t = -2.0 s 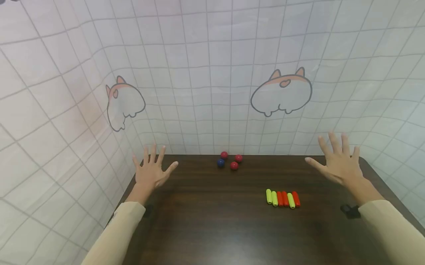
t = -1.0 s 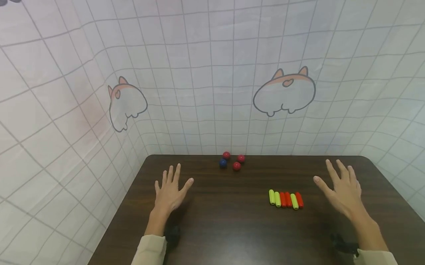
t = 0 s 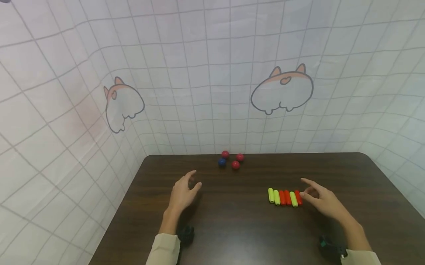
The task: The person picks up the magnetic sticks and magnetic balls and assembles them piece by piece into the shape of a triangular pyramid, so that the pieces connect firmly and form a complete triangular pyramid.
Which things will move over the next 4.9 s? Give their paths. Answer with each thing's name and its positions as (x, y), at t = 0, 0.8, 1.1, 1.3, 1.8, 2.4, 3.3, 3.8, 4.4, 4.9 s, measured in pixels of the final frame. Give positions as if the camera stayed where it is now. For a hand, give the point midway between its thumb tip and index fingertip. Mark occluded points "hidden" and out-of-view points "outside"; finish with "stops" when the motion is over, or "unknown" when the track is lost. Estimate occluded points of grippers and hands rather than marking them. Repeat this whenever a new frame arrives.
blue magnetic ball: (222, 163) (222, 163) (222, 163) (222, 163) (222, 163) (221, 161) (219, 166) (220, 173) (225, 179) (228, 183)
red magnetic stick: (299, 197) (298, 196) (300, 195) (301, 195) (302, 195) (306, 190) (302, 188) (284, 185) (257, 184) (243, 184)
left hand: (199, 175) (212, 171) (216, 165) (217, 162) (221, 161) (223, 160) (221, 164) (221, 171) (226, 177) (229, 181)
right hand: (297, 184) (293, 189) (295, 189) (296, 190) (298, 190) (302, 189) (298, 187) (281, 184) (254, 183) (241, 183)

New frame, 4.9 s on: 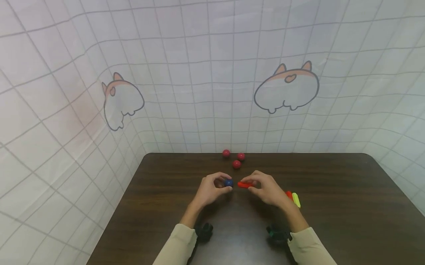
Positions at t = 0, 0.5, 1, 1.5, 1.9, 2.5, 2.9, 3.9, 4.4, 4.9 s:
blue magnetic ball: (229, 183) (232, 185) (230, 186) (225, 187) (216, 186) stops
red magnetic stick: (245, 185) (243, 186) (242, 186) (237, 188) (227, 186) stops
red magnetic ball: (237, 164) (237, 164) (237, 164) (237, 164) (237, 164) (237, 164) (237, 164) (238, 172) (241, 174) (241, 180)
left hand: (230, 181) (233, 184) (232, 184) (229, 185) (220, 184) stops
right hand: (243, 184) (243, 184) (244, 184) (242, 184) (246, 182) (247, 175) (238, 164) (236, 171) (238, 174) (237, 180)

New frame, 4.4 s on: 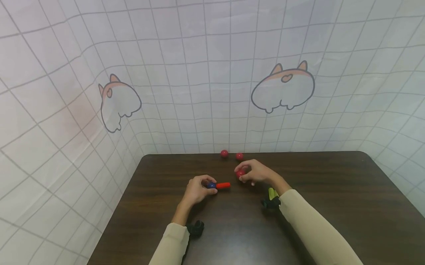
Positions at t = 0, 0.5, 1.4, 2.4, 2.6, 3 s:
red magnetic ball: (240, 174) (239, 180) (235, 183) (232, 179) (231, 179) hidden
right hand: (236, 174) (235, 180) (230, 182) (230, 177) (230, 177) unknown

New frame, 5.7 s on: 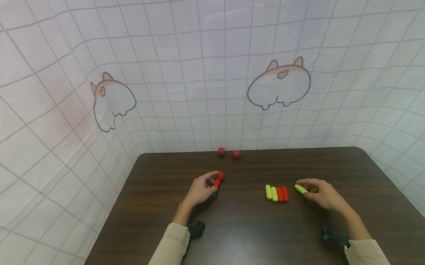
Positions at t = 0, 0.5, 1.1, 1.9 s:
yellow-green magnetic stick: (301, 190) (288, 186) (259, 182) (234, 181)
right hand: (295, 187) (283, 183) (256, 180) (232, 179)

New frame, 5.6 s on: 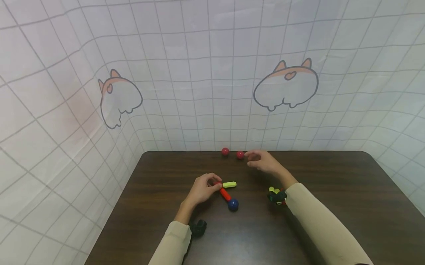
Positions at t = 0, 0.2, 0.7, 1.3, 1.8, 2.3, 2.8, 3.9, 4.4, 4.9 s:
red magnetic ball: (240, 155) (240, 155) (240, 155) (242, 160) (247, 165) (247, 171) (242, 178) (239, 181) (239, 180) (237, 178)
right hand: (245, 159) (243, 157) (238, 154) (239, 159) (244, 164) (243, 170) (239, 178) (237, 179) (258, 170) (284, 180)

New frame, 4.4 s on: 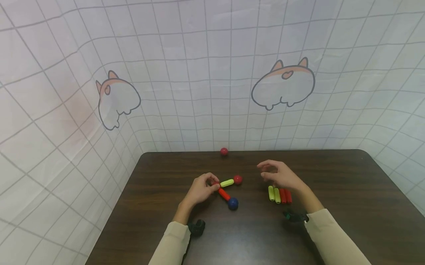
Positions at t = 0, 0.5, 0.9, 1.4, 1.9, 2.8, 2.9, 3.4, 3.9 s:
red magnetic stick: (288, 195) (288, 195) (289, 195) (292, 193) (292, 192) (273, 189) (268, 190) (247, 186) (238, 185)
right hand: (257, 170) (283, 178) (282, 186) (284, 186) (285, 187) (267, 184) (263, 185) (244, 181) (236, 180)

